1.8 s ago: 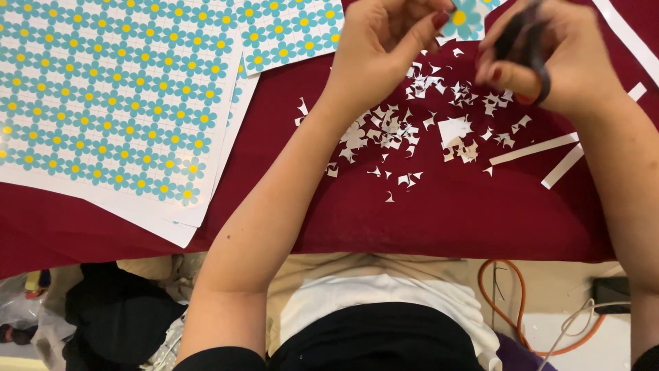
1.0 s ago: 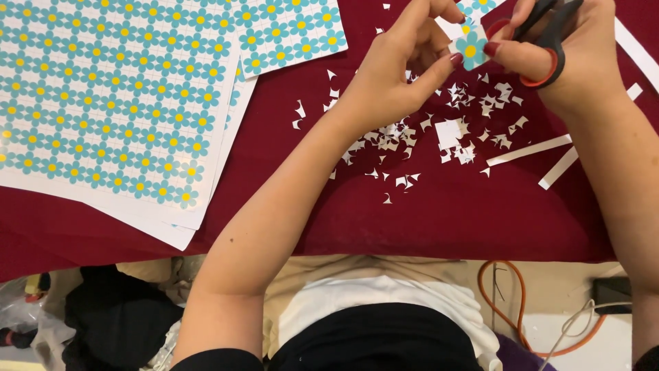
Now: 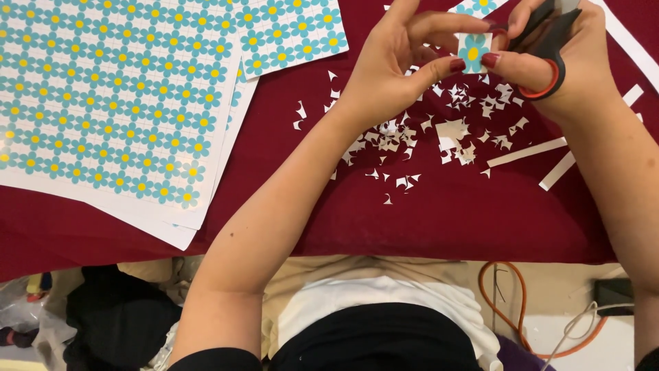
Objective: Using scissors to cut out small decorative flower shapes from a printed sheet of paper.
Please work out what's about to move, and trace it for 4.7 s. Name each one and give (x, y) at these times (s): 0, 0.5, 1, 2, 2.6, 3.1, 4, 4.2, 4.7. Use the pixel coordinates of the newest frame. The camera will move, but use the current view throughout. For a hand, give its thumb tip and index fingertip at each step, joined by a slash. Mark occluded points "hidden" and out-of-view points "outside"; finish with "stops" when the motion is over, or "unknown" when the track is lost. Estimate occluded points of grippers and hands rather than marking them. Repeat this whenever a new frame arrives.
black and orange scissors: (551, 25) (474, 68) (468, 78) (470, 80) (468, 82) (467, 84) (469, 82) stops
small paper piece with one blue flower: (474, 54) (435, 5) (451, 23) (445, 32) (450, 38) (451, 39) (449, 36) stops
left hand: (462, 58)/(449, 18) (422, 8)/outside (439, 32)/outside (426, 36)/outside (433, 40)/outside (434, 39)/outside (433, 38)/outside (434, 39)/outside (433, 40)/outside
right hand: (484, 58)/(514, 40) (468, 119)/(460, 112) (458, 130)/(459, 113) (460, 133)/(460, 120) (463, 135)/(463, 124) (464, 139)/(464, 122) (461, 138)/(471, 122) (465, 136)/(471, 119) (465, 134)/(471, 117)

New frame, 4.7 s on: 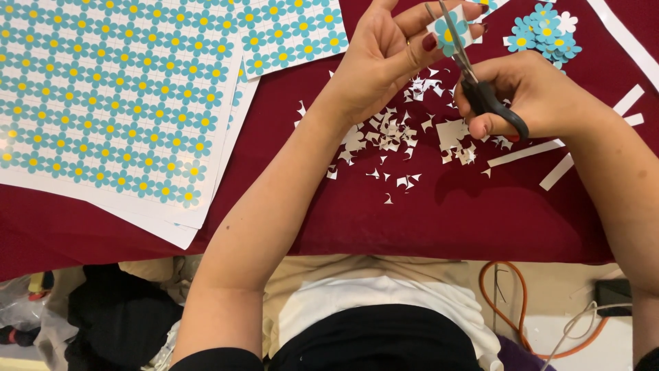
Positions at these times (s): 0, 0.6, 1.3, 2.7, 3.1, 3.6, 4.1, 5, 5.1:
black and orange scissors: (472, 78) (471, 78) (474, 73) (474, 60) (473, 62) stops
small paper piece with one blue flower: (450, 32) (449, 32) (430, 6) (451, 12) (441, 12) (448, 22) (451, 23) (457, 30) (456, 30)
left hand: (434, 40)/outside (433, 41)/outside (419, 18)/outside (443, 34)/(394, 9) (438, 23)/(439, 17) (437, 27)/outside (440, 27)/(431, 3) (446, 34)/(453, 13) (447, 35)/(452, 12)
right hand: (467, 134)/(472, 117) (465, 135)/(473, 118) (460, 127)/(465, 115) (455, 113)/(464, 101) (454, 113)/(466, 103) (456, 114)/(465, 102) (457, 116)/(466, 104) stops

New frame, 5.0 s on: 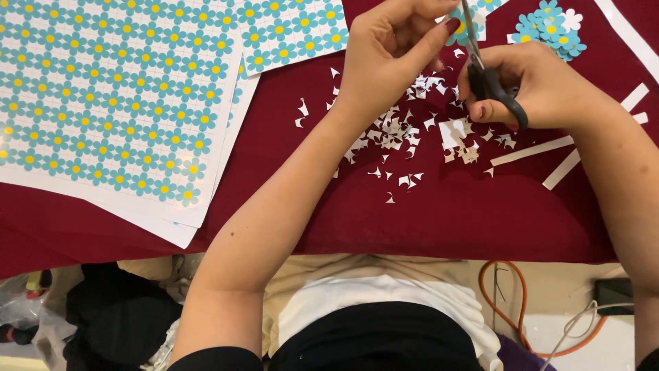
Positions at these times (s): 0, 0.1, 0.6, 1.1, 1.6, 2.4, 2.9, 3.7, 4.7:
small paper piece with one blue flower: (461, 26) (460, 26) (462, 26) (463, 28) (459, 30) (458, 19) (460, 23) (460, 23) (435, 6)
left hand: (450, 30)/(457, 9) (451, 31)/(456, 7) (454, 31)/(457, 8) (453, 34)/(457, 11) (453, 33)/(441, 25) (446, 24)/(446, 13) (450, 27)/(445, 23) (449, 30)/(446, 23) (419, 1)/outside

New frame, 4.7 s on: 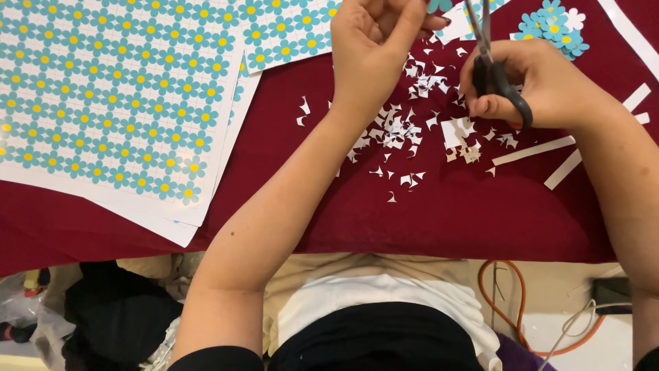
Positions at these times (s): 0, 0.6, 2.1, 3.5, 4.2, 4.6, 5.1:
small paper piece with one blue flower: (440, 4) (472, 37) (474, 34) (466, 26) (463, 24) (457, 23) (462, 18)
left hand: outside (462, 45)/(464, 3) (463, 46)/(460, 27) (457, 34)/outside (450, 27)/(438, 24) (448, 18)/(435, 29) (455, 27)/(432, 3)
right hand: (466, 110)/(469, 98) (466, 91)/(471, 80) (468, 103)/(477, 94) (471, 103)/(485, 95) (472, 108)/(485, 96) (470, 113)/(485, 101) (475, 110)/(489, 100)

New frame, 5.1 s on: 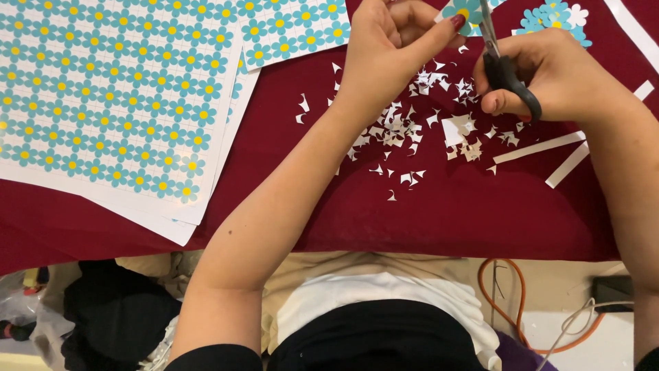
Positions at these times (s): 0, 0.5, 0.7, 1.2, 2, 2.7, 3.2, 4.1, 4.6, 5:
black and orange scissors: (494, 55) (489, 57) (493, 54) (491, 56) (489, 58) (488, 60) (488, 60) (489, 64) (541, 30) (551, 20)
small paper piece with one blue flower: (463, 14) (460, 12) (465, 9) (463, 8) (462, 9) (467, 17) (467, 19) (458, 10) (466, 15) (481, 56)
left hand: (456, 24)/outside (454, 9)/(446, 36) (447, 14)/outside (449, 17)/(438, 22) (450, 10)/(450, 28) (454, 24)/(415, 3) (456, 24)/(422, 12) (445, 13)/(441, 19) (456, 16)/(455, 15) (468, 56)/(478, 6)
right hand: (476, 108)/(491, 98) (472, 113)/(489, 104) (476, 109)/(491, 98) (474, 111)/(492, 101) (472, 113)/(492, 104) (475, 112)/(482, 102) (478, 114)/(483, 103) (479, 119)/(480, 104) (491, 61)/(492, 57) (490, 47)/(497, 52)

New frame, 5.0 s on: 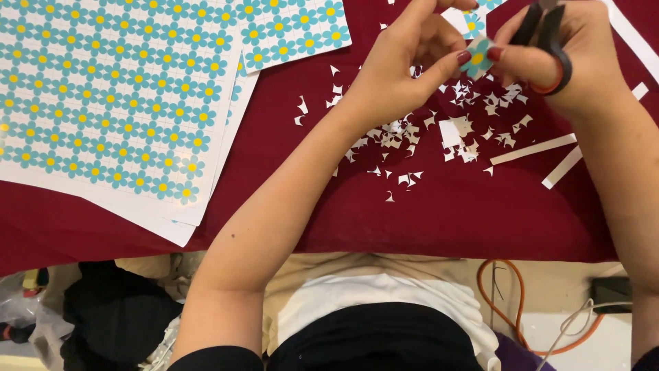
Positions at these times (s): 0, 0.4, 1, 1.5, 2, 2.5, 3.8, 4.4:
black and orange scissors: (546, 23) (558, 20) (512, 51) (480, 80) (485, 78) (485, 79) (488, 72) (487, 71)
small paper piece with one blue flower: (477, 58) (492, 46) (448, 7) (459, 24) (463, 28) (464, 30) (466, 23) (466, 21)
left hand: (464, 58)/(473, 9) (477, 63)/(476, 7) (435, 11)/outside (448, 28)/outside (451, 33)/outside (450, 33)/outside (453, 31)/outside (454, 31)/outside
right hand: (487, 49)/(493, 54) (507, 39)/(507, 39) (493, 84)/(473, 90) (471, 130)/(467, 122) (475, 128)/(479, 122) (482, 133)/(482, 122) (489, 128)/(487, 117) (486, 127)/(487, 117)

